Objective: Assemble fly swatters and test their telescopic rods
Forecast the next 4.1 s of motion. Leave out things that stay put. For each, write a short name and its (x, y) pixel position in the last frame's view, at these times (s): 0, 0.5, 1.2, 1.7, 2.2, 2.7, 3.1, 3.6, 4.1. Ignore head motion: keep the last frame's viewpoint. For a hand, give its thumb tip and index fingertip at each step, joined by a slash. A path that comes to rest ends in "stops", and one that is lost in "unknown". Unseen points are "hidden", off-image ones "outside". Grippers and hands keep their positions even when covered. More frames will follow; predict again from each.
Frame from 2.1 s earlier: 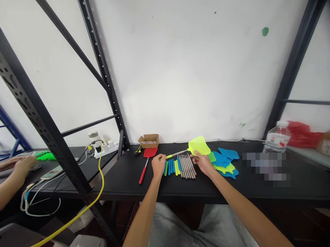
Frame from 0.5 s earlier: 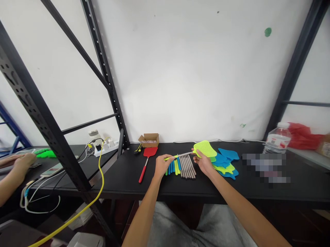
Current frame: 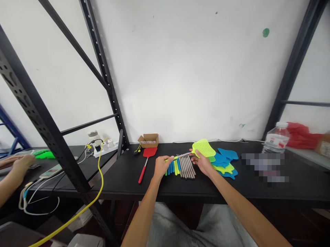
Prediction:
yellow fly swatter: (191, 152) (191, 152) (191, 152) (192, 152) (190, 153) (188, 153) (187, 153) (185, 151) (168, 148)
left hand: (173, 157)/(173, 161) (173, 157)/(174, 160) (175, 159)/(175, 159) (177, 159)/(176, 158) (179, 161)/(179, 160) (175, 161)/(176, 161) (177, 161)/(177, 160) (177, 159)/(177, 158) (163, 157)/(164, 157)

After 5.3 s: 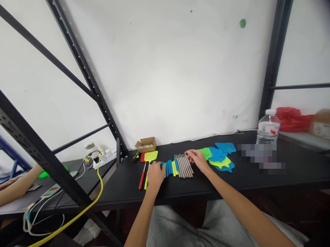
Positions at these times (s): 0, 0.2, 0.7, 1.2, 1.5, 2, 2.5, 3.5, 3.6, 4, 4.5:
blue swatter handle: (176, 165) (176, 165) (176, 165) (176, 162) (175, 161) (176, 155) (174, 156) (171, 159) stops
metal telescopic rod: (189, 163) (189, 163) (189, 163) (189, 163) (189, 162) (190, 161) (190, 152) stops
left hand: (162, 166)/(161, 164) (164, 166)/(163, 164) (168, 164)/(166, 162) (179, 163)/(174, 164) (177, 163)/(173, 164) (175, 158)/(173, 158) (173, 159)/(174, 155) (169, 161)/(171, 158) stops
right hand: (188, 152)/(186, 153) (187, 155)/(185, 156) (187, 157)/(186, 159) (189, 160)/(191, 162) (189, 160)/(192, 162) (190, 158)/(192, 163) (192, 149)/(191, 156) (192, 151)/(192, 151) stops

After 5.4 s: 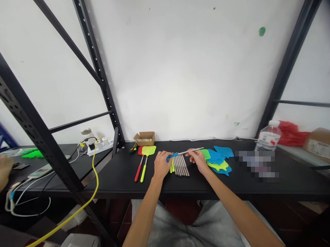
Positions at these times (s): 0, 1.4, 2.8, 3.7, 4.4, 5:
metal telescopic rod: (189, 151) (187, 153) (185, 153) (180, 150) stops
right hand: (189, 150)/(188, 152) (186, 153)/(183, 156) (189, 152)/(188, 157) (190, 150)/(190, 148) (212, 149)/(218, 147) (212, 148)/(220, 145)

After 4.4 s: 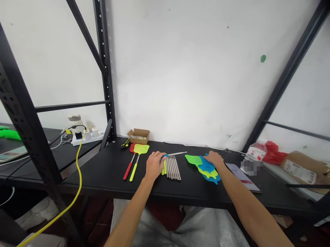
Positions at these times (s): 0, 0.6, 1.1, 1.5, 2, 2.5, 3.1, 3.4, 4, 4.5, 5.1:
metal telescopic rod: (176, 154) (176, 155) (177, 155) (177, 154) (174, 150) stops
blue swatter head: (212, 157) (211, 159) (212, 158) (207, 141) (186, 150) (189, 153) (193, 149) (196, 144) stops
right hand: (205, 156)/(210, 155) (205, 155)/(212, 154) (205, 153)/(213, 150) (203, 134)/(205, 135) (189, 143)/(185, 145) (189, 146)/(186, 146) (191, 146)/(189, 149) (195, 146)/(196, 145) stops

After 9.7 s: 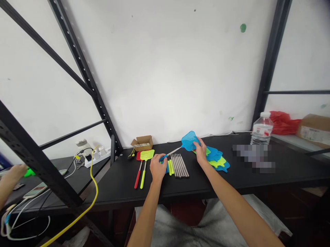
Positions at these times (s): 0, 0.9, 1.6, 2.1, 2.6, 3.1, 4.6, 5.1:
blue swatter handle: (163, 158) (161, 159) (161, 159) (160, 159) (161, 159) (162, 159) (148, 176) hidden
metal telescopic rod: (174, 151) (172, 151) (172, 152) (171, 152) (172, 152) (173, 152) (150, 165) (149, 162)
blue swatter head: (190, 141) (187, 140) (186, 141) (185, 140) (185, 141) (187, 140) (151, 154) (151, 153)
left hand: (165, 158)/(166, 156) (163, 159)/(164, 156) (163, 159)/(164, 157) (163, 159)/(164, 157) (163, 159)/(164, 158) (165, 159)/(166, 157) (149, 171)/(149, 169) (160, 167)/(158, 166)
right hand: (195, 141)/(196, 136) (188, 146)/(193, 136) (187, 147)/(191, 137) (186, 147)/(190, 137) (186, 148)/(190, 137) (187, 147)/(191, 137) (186, 147)/(187, 138) (182, 153)/(180, 154)

